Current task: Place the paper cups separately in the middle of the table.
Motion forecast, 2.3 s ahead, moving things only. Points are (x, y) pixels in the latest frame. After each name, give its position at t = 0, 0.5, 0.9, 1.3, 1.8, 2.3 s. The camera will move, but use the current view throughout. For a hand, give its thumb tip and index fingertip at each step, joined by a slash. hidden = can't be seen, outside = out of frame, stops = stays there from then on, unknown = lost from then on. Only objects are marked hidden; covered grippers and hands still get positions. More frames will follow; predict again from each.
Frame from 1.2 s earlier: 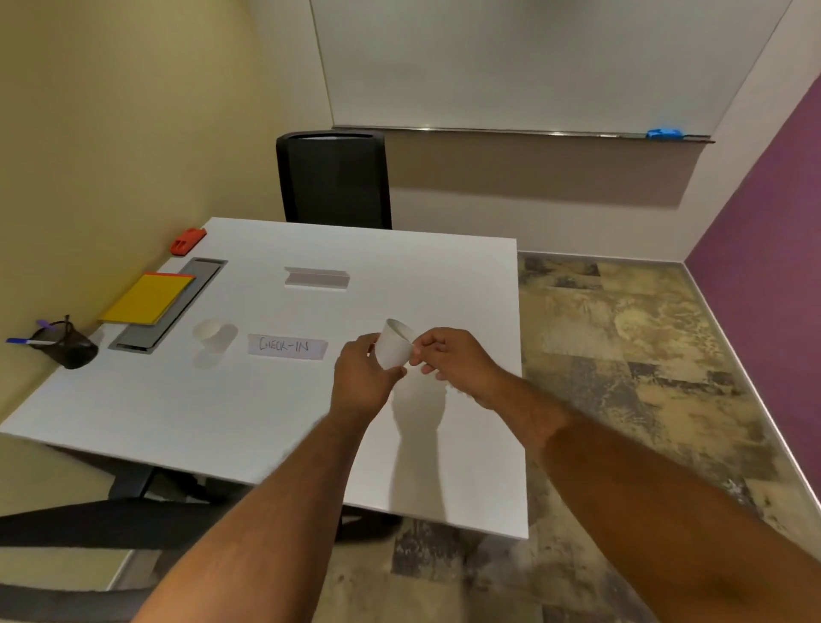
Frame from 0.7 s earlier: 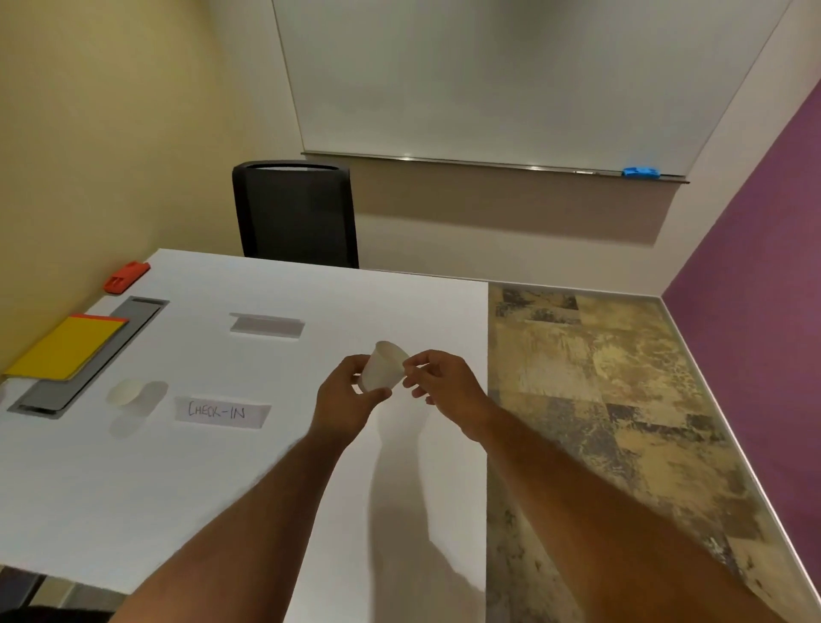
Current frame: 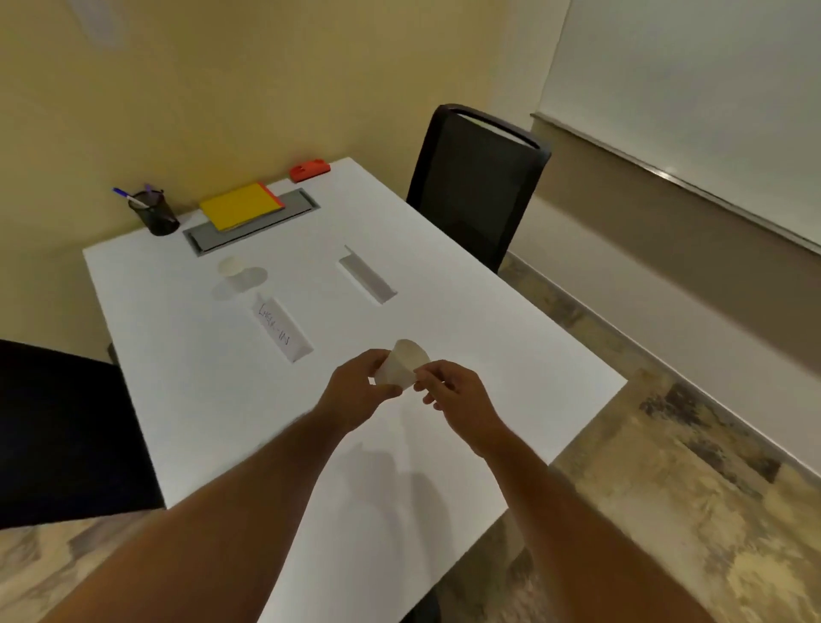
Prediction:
white paper cup: (402, 365) (374, 376) (418, 407) (450, 351) (439, 294) (423, 301)
left hand: (398, 392)/(394, 362) (384, 404)/(371, 362) (442, 426)/(410, 388) (462, 369)/(437, 339) (417, 342)/(408, 329) (416, 354)/(407, 344)
right hand: (421, 374)/(415, 380) (393, 388)/(394, 393) (425, 432)/(423, 383) (454, 369)/(443, 328) (442, 308)/(435, 284) (432, 313)/(417, 286)

